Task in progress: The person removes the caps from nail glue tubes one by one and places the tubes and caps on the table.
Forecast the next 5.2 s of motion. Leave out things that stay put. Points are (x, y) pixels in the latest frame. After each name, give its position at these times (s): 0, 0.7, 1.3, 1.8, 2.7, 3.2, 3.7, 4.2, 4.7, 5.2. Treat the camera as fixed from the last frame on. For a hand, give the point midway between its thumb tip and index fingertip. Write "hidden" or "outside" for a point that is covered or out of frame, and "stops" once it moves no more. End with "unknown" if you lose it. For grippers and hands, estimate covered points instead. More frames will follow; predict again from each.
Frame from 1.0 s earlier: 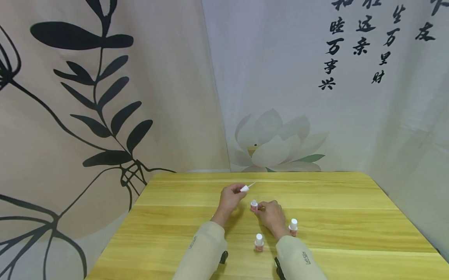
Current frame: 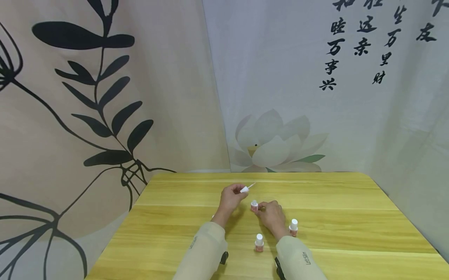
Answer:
white glue cap with brush: (245, 190) (245, 190) (245, 190) (245, 189) (245, 187) (245, 185) (245, 182) (240, 176) (226, 172) (214, 181)
left hand: (243, 191) (242, 190) (243, 190) (243, 190) (242, 188) (242, 186) (242, 184) (237, 178) (223, 174) (212, 183)

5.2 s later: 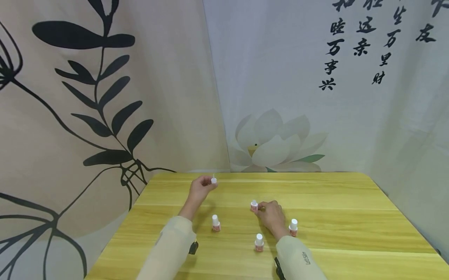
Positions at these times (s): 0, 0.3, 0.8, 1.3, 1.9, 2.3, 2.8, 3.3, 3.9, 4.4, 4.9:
white glue cap with brush: (214, 180) (211, 188) (213, 197) (214, 201) (215, 204) stops
left hand: (212, 182) (209, 190) (210, 199) (212, 203) (212, 206) (212, 207) (211, 205) (201, 197) (195, 175) (208, 163) (239, 168)
right hand: (251, 210) (251, 210) (252, 209) (251, 210) (252, 210) (252, 210) (252, 210) (252, 209) (254, 198) (265, 186) (279, 186)

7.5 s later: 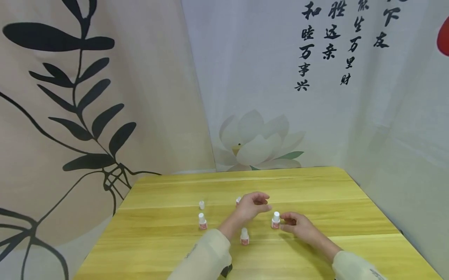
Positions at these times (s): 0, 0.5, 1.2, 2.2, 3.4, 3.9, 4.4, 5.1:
left hand: (266, 203) (266, 205) (269, 210) (271, 215) stops

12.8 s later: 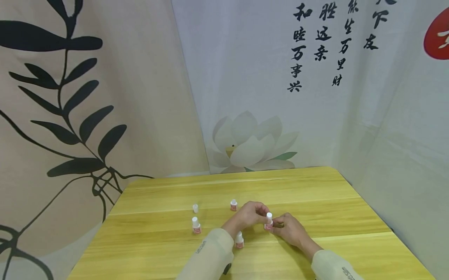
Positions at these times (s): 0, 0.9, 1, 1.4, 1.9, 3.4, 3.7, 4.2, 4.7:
white glue cap with brush: (269, 215) (269, 216) (269, 216) (269, 216) (269, 216) (269, 208) (267, 207) (265, 207) (262, 208)
left hand: (265, 218) (265, 218) (265, 218) (265, 218) (265, 218) (265, 210) (265, 210) (262, 209) (259, 211)

